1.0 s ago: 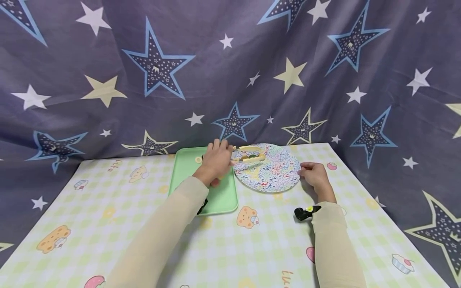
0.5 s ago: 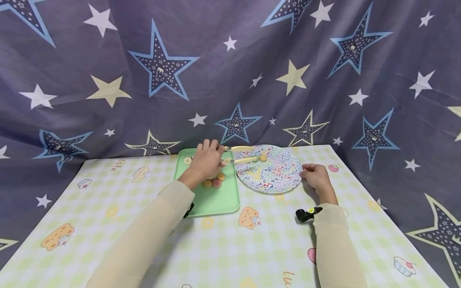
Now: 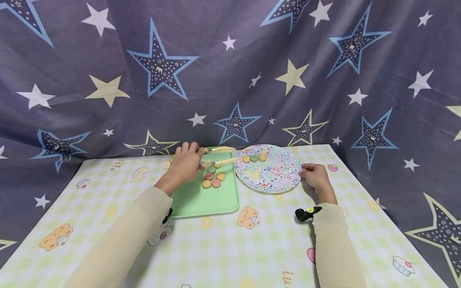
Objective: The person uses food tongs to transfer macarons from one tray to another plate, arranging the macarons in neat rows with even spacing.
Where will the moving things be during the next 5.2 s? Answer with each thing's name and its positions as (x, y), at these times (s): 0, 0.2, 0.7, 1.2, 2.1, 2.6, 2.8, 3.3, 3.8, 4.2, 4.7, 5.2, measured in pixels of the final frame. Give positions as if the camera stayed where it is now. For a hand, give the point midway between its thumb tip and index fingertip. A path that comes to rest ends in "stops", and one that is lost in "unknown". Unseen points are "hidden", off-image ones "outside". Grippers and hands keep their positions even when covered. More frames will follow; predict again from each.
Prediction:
yellow-tipped food tongs: (215, 157) (209, 159) (196, 170) (189, 175) (183, 187) (184, 187) (184, 188) (185, 189) (184, 184) (186, 176) (200, 170) (216, 165)
yellow macaron: (206, 184) (206, 184) (206, 184) (206, 184) (206, 184) (207, 184) (207, 184) (208, 185) (207, 180) (210, 173) (222, 167) (236, 163)
left hand: (201, 158) (195, 161) (182, 171) (174, 177) (166, 189) (168, 190) (167, 190) (167, 191) (166, 186) (169, 179) (184, 173) (199, 166)

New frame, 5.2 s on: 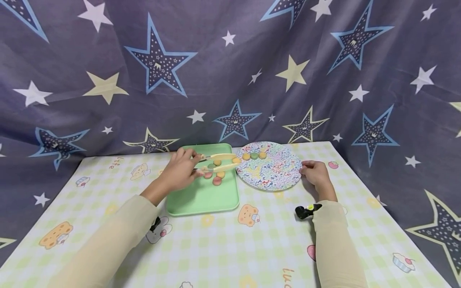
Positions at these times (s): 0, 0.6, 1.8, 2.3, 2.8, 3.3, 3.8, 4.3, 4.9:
yellow-tipped food tongs: (215, 163) (227, 164) (231, 162) (225, 158) (209, 161) (194, 168) (185, 173) (184, 177) (185, 177)
yellow macaron: (236, 161) (245, 163) stops
left hand: (198, 164) (211, 165) (215, 161) (208, 159) (194, 163) (177, 171) (168, 176) stops

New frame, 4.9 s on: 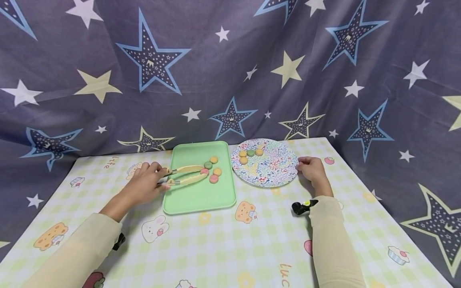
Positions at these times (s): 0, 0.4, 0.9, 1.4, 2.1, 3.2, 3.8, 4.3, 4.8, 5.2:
yellow-tipped food tongs: (181, 176) (181, 176) (181, 176) (181, 175) (183, 173) (203, 158) (223, 156) (232, 159) (235, 159) (237, 159)
pink macaron: (204, 171) (204, 171) (204, 171) (205, 171) (204, 168) (223, 155) (242, 153) (250, 155) stops
left hand: (165, 178) (166, 179) (165, 178) (166, 178) (167, 175) (187, 161) (205, 159) (216, 159) (221, 159) (220, 160)

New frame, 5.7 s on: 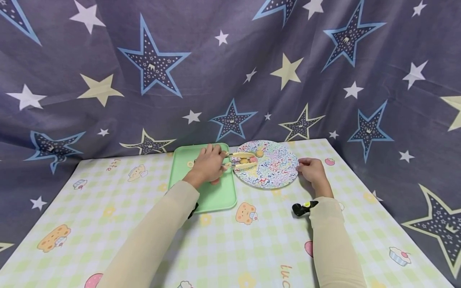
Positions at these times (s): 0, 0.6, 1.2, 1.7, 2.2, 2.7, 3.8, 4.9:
yellow-tipped food tongs: (237, 161) (237, 156) (222, 159) (203, 165) (190, 167) (187, 168) (190, 169) (190, 158)
green macaron: (209, 167) (209, 167) (209, 167) (209, 167) (209, 167) (209, 167) (208, 165) (208, 154)
left hand: (221, 162) (218, 159) (206, 161) (188, 167) (176, 169) (172, 171) (173, 171) (172, 160)

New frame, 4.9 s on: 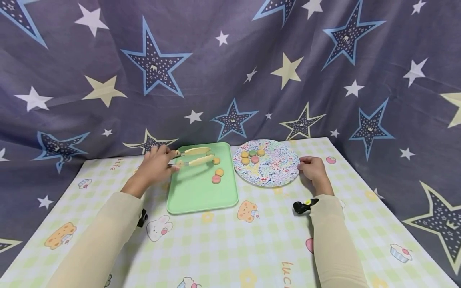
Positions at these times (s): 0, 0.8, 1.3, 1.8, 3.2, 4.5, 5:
yellow-tipped food tongs: (192, 157) (209, 153) (224, 151) (240, 154) (248, 158) (227, 152) (211, 156)
green macaron: (210, 153) (226, 149) (241, 149) (256, 152) (263, 157) stops
left hand: (174, 159) (193, 154) (208, 154) (222, 155) (232, 159) (212, 156) (197, 159)

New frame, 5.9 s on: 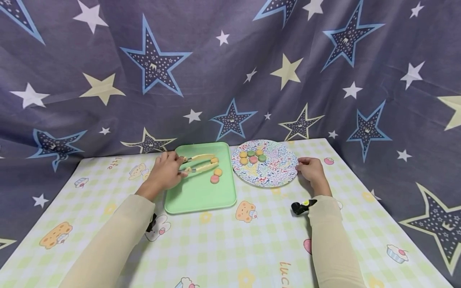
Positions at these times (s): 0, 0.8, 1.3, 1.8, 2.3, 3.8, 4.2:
yellow-tipped food tongs: (196, 163) (197, 164) (197, 164) (194, 160) (207, 159) (229, 167) (229, 167)
yellow macaron: (214, 160) (214, 159) (214, 159) (213, 156) (225, 156) (246, 166) (246, 166)
left hand: (182, 165) (182, 165) (182, 165) (179, 161) (191, 161) (213, 168) (213, 168)

